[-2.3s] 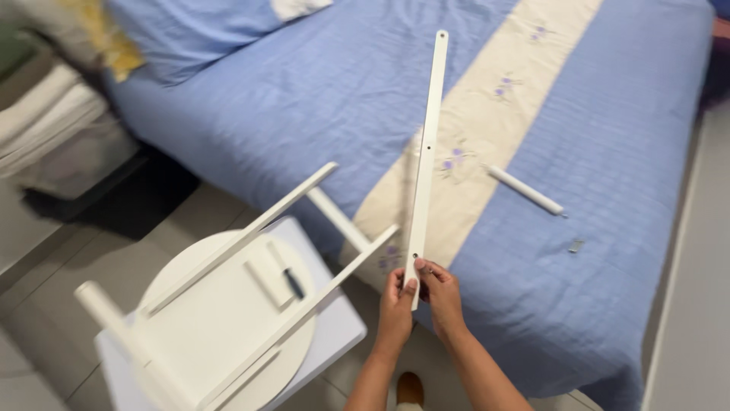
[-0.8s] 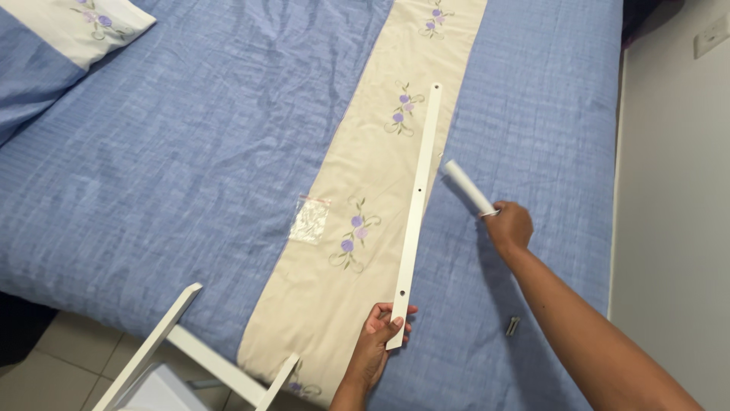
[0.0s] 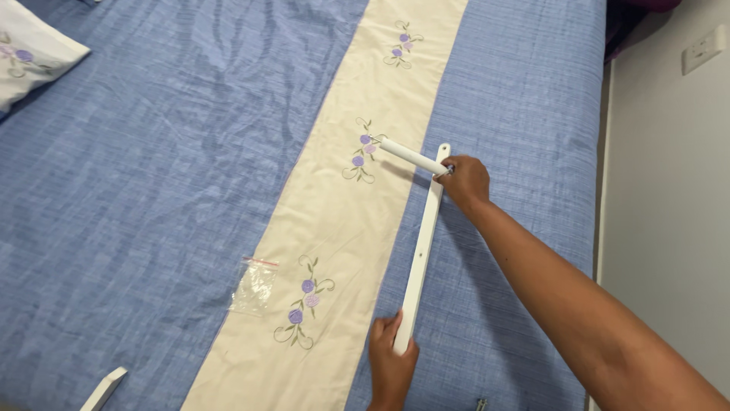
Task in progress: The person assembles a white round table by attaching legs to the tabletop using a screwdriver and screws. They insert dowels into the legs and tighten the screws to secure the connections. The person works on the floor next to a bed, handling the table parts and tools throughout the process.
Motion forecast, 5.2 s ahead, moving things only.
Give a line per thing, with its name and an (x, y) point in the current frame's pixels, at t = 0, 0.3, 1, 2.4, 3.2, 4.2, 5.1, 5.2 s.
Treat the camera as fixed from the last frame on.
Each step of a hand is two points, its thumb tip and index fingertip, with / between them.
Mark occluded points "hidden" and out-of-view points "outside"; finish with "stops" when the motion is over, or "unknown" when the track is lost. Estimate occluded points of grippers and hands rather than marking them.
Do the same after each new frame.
white flat table leg: (422, 249) (417, 281) (426, 284) (485, 370) stops
white round dowel rod: (415, 159) (391, 162) (377, 163) (445, 331) hidden hidden hidden hidden
left hand: (412, 343)/(400, 315) (403, 385)/(400, 356) (409, 390)/(407, 360) outside outside outside outside outside
right hand: (434, 178)/(440, 167) (414, 172)/(414, 160) (398, 171)/(400, 165) outside outside outside outside outside

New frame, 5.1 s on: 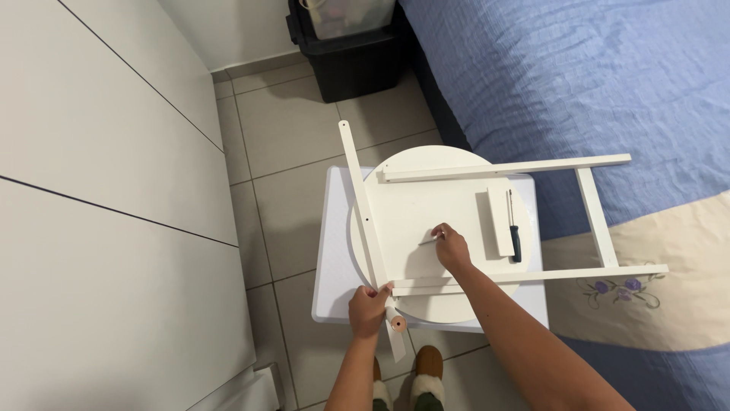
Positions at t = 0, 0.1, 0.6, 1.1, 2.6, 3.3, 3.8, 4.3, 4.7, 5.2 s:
white table leg with dowel: (371, 237) (370, 240) (365, 243) (340, 208) (414, 136) (437, 132) (429, 130) (431, 122) (467, 121) (463, 129)
metal allen key: (439, 235) (439, 236) hidden hidden (428, 307) (470, 282) (492, 245) (502, 245) (509, 242) (500, 246)
left hand: (390, 285)/(379, 301) (389, 287)/(379, 301) (381, 289)/(382, 282) (382, 252)/(377, 251) (402, 221)/(438, 227) (438, 210)/(467, 208) (444, 186)/(470, 191) (429, 179)/(475, 230) (464, 187)/(513, 228) (466, 194)/(508, 240)
right hand: (441, 234)/(434, 236) (440, 236)/(438, 230) (383, 306)/(382, 297) (445, 252)/(427, 266) (431, 312)/(451, 323) (471, 288)/(488, 298) (525, 236)/(515, 268) (549, 234)/(514, 239) (527, 207)/(507, 224) (501, 228)/(514, 241)

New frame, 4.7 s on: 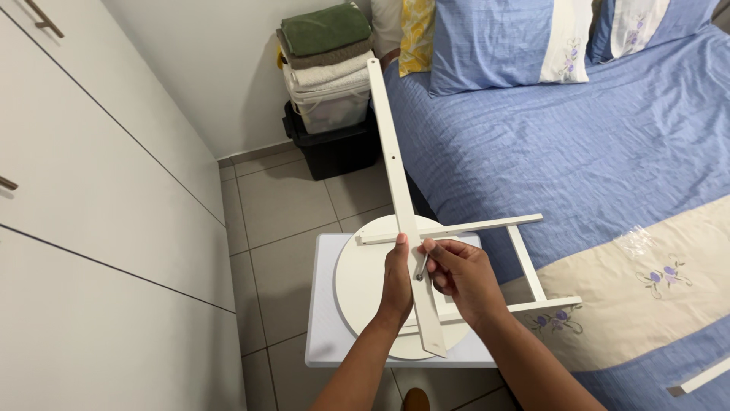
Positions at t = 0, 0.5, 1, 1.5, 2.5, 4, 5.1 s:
white table leg with dowel: (401, 200) (399, 204) (405, 214) (381, 196) (390, 195) (383, 193) (376, 195)
metal allen key: (424, 265) (422, 269) (406, 264) (391, 266) (419, 260) (417, 252) (408, 258)
left hand: (399, 236)/(430, 259) (399, 239)/(428, 266) (400, 246)/(434, 257) (377, 221)/(405, 246) (384, 225)/(412, 251) (381, 225)/(411, 246) (373, 223)/(400, 250)
right hand: (431, 244)/(423, 255) (421, 258)/(430, 266) (416, 269)/(406, 260) (397, 274)/(406, 250) (434, 249)/(435, 236) (430, 244)/(434, 227) (424, 257)/(429, 254)

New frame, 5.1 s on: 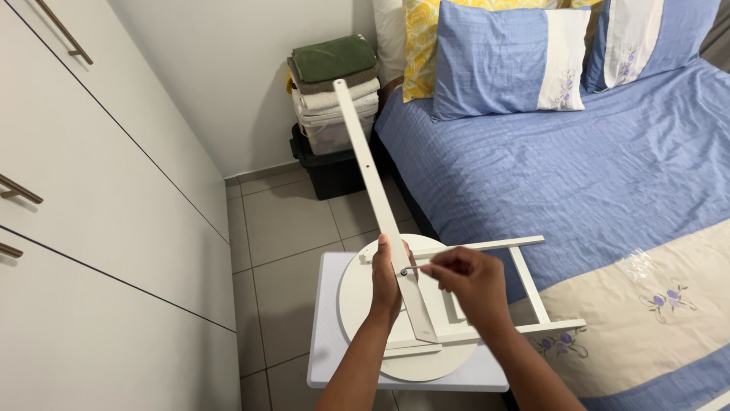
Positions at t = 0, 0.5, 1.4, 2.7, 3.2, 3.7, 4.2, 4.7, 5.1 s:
white table leg with dowel: (382, 209) (394, 219) (361, 213) (402, 214) (395, 216) (379, 213) (381, 212) (397, 215) (388, 213)
metal allen key: (412, 269) (412, 270) (412, 272) (424, 276) (414, 274) (412, 281) (415, 281) (426, 277) (423, 271)
left hand: (378, 235)/(404, 262) (401, 249)/(421, 269) (371, 245)/(404, 255) (397, 249)/(425, 273) (396, 249)/(426, 266) (378, 240)/(406, 269) (381, 243)/(408, 273) (393, 247)/(423, 264) (393, 246)/(422, 268)
right hand: (428, 269)/(432, 267) (404, 281)/(398, 273) (421, 271)/(437, 284) (433, 258)/(433, 253) (412, 277)/(407, 260) (429, 299)/(432, 299) (422, 293)/(412, 265) (427, 271)/(419, 261) (422, 261)/(428, 266)

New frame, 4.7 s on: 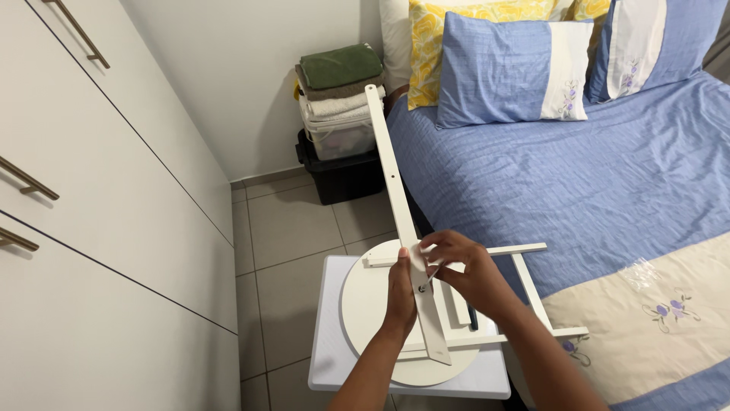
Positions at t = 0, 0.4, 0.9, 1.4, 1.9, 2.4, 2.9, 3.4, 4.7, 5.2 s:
white table leg with dowel: (403, 219) (393, 217) (395, 218) (392, 215) (401, 220) (398, 224) (384, 217) (399, 223) (391, 223) (405, 229)
left hand: (398, 250)/(427, 267) (397, 249)/(426, 272) (396, 252)/(425, 267) (390, 242)/(414, 274) (399, 249)/(427, 271) (400, 251)/(429, 271) (395, 249)/(420, 271) (397, 250)/(426, 266) (389, 247)/(413, 281) (406, 257)/(436, 278)
right hand: (431, 273)/(423, 264) (427, 264)/(432, 269) (403, 307)/(410, 300) (439, 282)/(431, 277) (427, 267)/(414, 246) (417, 300)/(412, 307) (416, 289)/(434, 288) (432, 271)/(420, 271) (439, 283)/(441, 276) (419, 259)/(412, 248)

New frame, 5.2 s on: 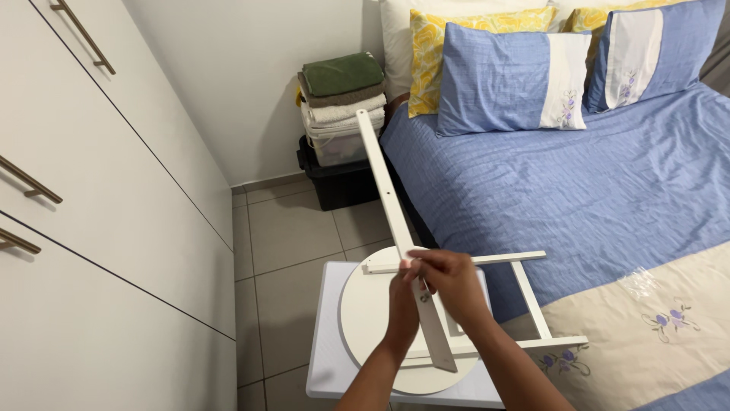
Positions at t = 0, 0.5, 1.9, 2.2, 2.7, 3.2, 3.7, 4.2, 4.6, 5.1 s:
white table leg with dowel: (401, 235) (383, 231) (378, 230) (383, 230) (395, 235) (372, 233) (379, 233) (383, 222) (386, 222) (406, 227)
metal allen key: (423, 288) (416, 289) (417, 285) (422, 282) (420, 282) (417, 282) (429, 290) (435, 289) (437, 289) (473, 278)
left hand: (402, 263)/(432, 284) (384, 256)/(414, 275) (383, 256)/(413, 270) (385, 255)/(413, 278) (400, 269)/(430, 278) (380, 257)/(413, 267) (399, 261)/(420, 278) (407, 258)/(419, 281) (411, 261)/(421, 285) (422, 258)/(436, 275)
right hand: (415, 265)/(408, 254) (404, 302)/(412, 301) (415, 304)/(413, 297) (442, 283)/(439, 270) (401, 302)/(398, 302) (429, 295)/(418, 272) (430, 290)/(423, 285) (434, 293)/(431, 289) (438, 287)/(442, 286) (474, 265)/(463, 277)

